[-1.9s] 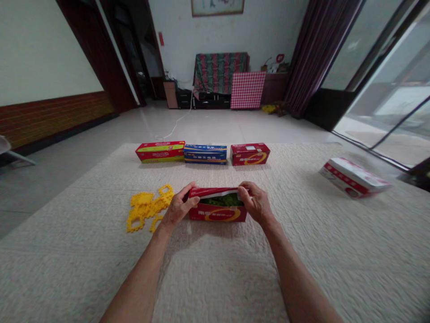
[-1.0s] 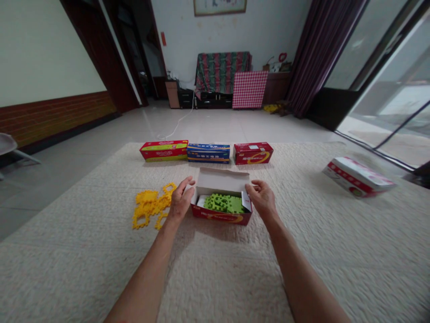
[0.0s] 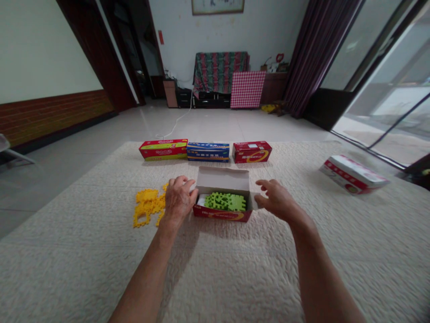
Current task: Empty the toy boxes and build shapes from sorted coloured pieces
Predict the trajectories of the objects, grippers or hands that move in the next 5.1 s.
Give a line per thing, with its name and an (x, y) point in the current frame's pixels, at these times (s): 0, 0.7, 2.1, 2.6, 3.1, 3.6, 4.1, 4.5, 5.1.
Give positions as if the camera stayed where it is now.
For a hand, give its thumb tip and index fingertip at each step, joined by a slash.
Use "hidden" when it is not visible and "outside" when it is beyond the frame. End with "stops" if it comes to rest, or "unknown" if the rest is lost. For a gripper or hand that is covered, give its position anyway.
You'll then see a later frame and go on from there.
red cardboard box: (222, 199) (222, 199) (209, 183) (208, 186) (207, 182) (206, 178) (205, 176) (224, 174) (214, 172)
pile of green plastic pieces: (225, 202) (225, 202) (210, 192) (208, 196) (206, 196) (202, 204) (198, 214) stops
left hand: (195, 189)/(195, 183) (193, 189)/(198, 182) (183, 182)/(184, 178) (181, 180)/(179, 182) (181, 180)/(183, 181) (178, 180)/(179, 178) (176, 176)/(176, 174) (194, 181)/(196, 174) (186, 177)/(185, 172)
right hand: (259, 195)/(254, 187) (252, 199)/(243, 186) (232, 189)/(232, 182) (230, 185)/(232, 189) (228, 186)/(229, 185) (229, 187)/(230, 183) (231, 183)/(232, 179) (250, 174)/(247, 175) (242, 181)/(242, 177)

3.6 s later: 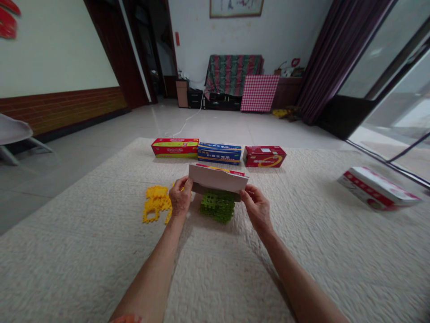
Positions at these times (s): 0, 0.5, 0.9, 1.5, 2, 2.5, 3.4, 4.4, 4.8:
red cardboard box: (218, 179) (218, 178) (237, 177) (228, 174) (227, 170) (228, 177) (249, 182) (256, 196) (256, 194)
pile of green plastic pieces: (218, 206) (228, 233) stops
left hand: (190, 179)/(190, 178) (189, 175)/(188, 173) (207, 182)/(208, 174) (199, 177)/(198, 172) (195, 177)/(196, 175) (198, 176)/(198, 173) (218, 185)/(221, 177) (226, 194)/(232, 187) (229, 194)/(232, 188)
right hand: (242, 191)/(242, 187) (245, 187)/(245, 182) (265, 179)/(261, 180) (258, 186)/(258, 182) (256, 189)/(258, 181) (256, 184)/(255, 182) (278, 187)/(278, 184) (270, 203)/(270, 204) (272, 204)/(270, 200)

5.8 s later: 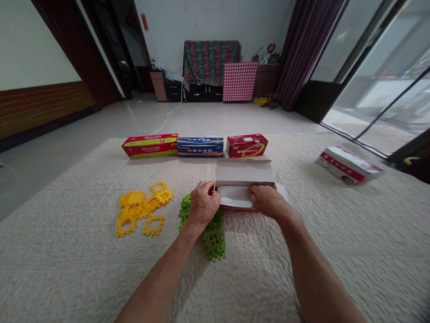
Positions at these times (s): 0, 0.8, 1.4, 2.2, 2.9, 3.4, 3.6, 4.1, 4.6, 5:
red cardboard box: (242, 188) (242, 190) (241, 194) (242, 191) (241, 195) (242, 196) (242, 195) (243, 196) (243, 196) (281, 172)
left hand: (212, 192)/(218, 185) (213, 191)/(217, 183) (202, 180)/(204, 174) (215, 188)/(210, 171) (209, 188)/(212, 176) (218, 187)/(221, 183) (218, 187)/(221, 183) (219, 192)/(221, 194) (219, 193)/(222, 195) (204, 185)/(206, 181)
right hand: (254, 195)/(251, 198) (252, 192)/(248, 198) (287, 179)/(282, 180) (266, 184)/(272, 161) (265, 191)/(263, 186) (264, 188)/(263, 186) (264, 190)/(264, 188) (266, 195)/(263, 194) (268, 203)/(263, 193) (304, 181)/(304, 173)

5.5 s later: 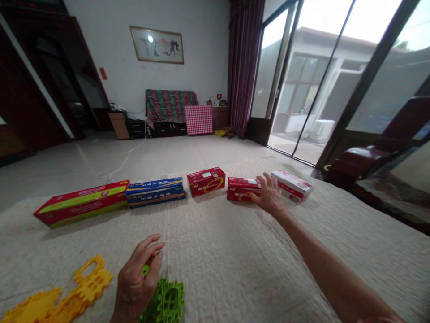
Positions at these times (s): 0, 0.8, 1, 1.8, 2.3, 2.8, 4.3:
red cardboard box: (244, 189) (245, 177) stops
red cardboard box: (206, 181) (206, 181) (206, 181) (205, 181) (206, 183) (191, 228) (186, 237)
left hand: (159, 253)/(163, 245) (155, 256)/(159, 248) (156, 257)/(161, 249) (173, 220)/(181, 213) (199, 187)/(201, 190) (169, 242)/(175, 242) (145, 255)/(150, 240)
right hand: (253, 193)/(256, 178) (241, 185)/(243, 171) (238, 181)/(240, 167) (209, 183)/(206, 181) (210, 188)/(210, 189) (187, 236)/(188, 236) (198, 258)/(191, 244)

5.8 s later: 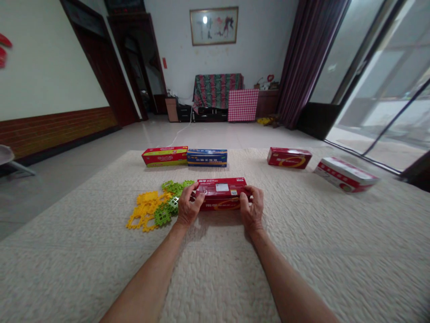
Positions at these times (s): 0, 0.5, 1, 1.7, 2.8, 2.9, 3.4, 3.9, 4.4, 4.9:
right hand: (244, 193)/(245, 189) (244, 193)/(244, 189) (243, 193)/(244, 188) (241, 196)/(244, 177) (240, 194)/(245, 175) (239, 193)/(245, 175) (239, 192)/(243, 177) (240, 194)/(243, 177) (243, 191)/(243, 178) (238, 196)/(235, 177)

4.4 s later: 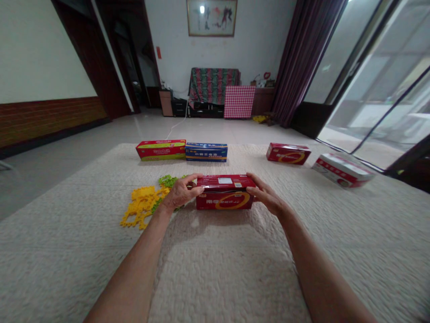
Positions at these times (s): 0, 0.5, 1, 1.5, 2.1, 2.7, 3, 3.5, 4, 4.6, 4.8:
red cardboard box: (224, 192) (224, 192) (222, 192) (223, 192) (225, 186) (225, 186) (226, 184) (224, 184) (224, 185) (209, 162) (197, 160)
left hand: (202, 188)/(203, 177) (202, 190)/(200, 173) (206, 197)/(200, 172) (207, 200)/(198, 171) (205, 200)/(197, 168) (208, 185)/(204, 175) (211, 188)/(206, 174) (189, 178)/(191, 171) (204, 184)/(205, 170) (183, 174)/(184, 157) (174, 170)/(171, 154)
right hand: (247, 186)/(246, 173) (243, 191)/(238, 172) (232, 193)/(222, 183) (233, 183)/(224, 182) (248, 154)/(255, 146) (234, 179)/(240, 177) (251, 175)/(242, 171) (255, 177)/(251, 178) (249, 187)/(243, 173) (236, 174)/(229, 155) (224, 170)/(220, 151)

